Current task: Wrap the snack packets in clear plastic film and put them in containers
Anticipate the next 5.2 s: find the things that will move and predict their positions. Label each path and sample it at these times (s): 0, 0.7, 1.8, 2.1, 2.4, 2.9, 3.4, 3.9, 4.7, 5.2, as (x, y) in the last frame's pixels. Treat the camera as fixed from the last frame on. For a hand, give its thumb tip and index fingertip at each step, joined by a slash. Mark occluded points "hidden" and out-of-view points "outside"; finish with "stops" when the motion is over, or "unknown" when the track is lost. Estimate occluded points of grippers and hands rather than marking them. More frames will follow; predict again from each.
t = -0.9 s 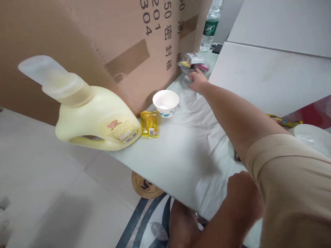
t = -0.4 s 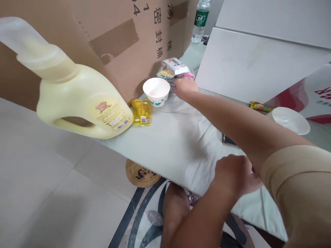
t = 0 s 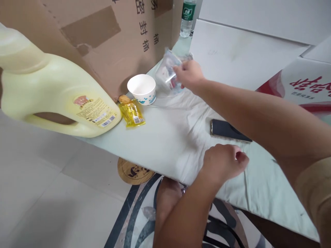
clear plastic bowl: (173, 71) (213, 27) (154, 67) (154, 67) (160, 64) (165, 34) outside (322, 123) stops
blue-white snack packet in clear film: hidden (176, 94) (176, 94) (176, 94) (176, 94) (176, 94) (176, 94) (176, 94) (177, 88) (285, 152)
pink snack packet in clear film: (180, 76) (192, 86) stops
red and white snack packet: (168, 74) (165, 108) stops
left hand: (241, 158)/(235, 164) (247, 157)/(243, 165) (244, 155)/(241, 164) (244, 146)/(239, 154) (192, 78)/(195, 76) (182, 51)/(183, 54) outside (284, 120)/(284, 109) (177, 99)/(172, 94) (288, 156)/(287, 153)
right hand: (173, 69)/(178, 78) (232, 46)/(233, 49) (267, 168)/(261, 164) (256, 173)/(248, 169) (258, 173)/(250, 170) (256, 171)/(249, 169) (260, 180)/(246, 171) (261, 177)/(248, 169) (252, 176)/(244, 169) (315, 179)/(292, 161)

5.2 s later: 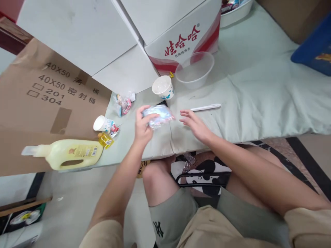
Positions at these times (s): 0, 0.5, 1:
blue-white snack packet in clear film: (159, 116) (181, 113) (159, 115)
left hand: (154, 119)/(158, 117) (161, 112)/(171, 110) (159, 120)/(157, 108)
right hand: (182, 120)/(178, 114) (184, 110)/(186, 99) (198, 111)/(194, 106)

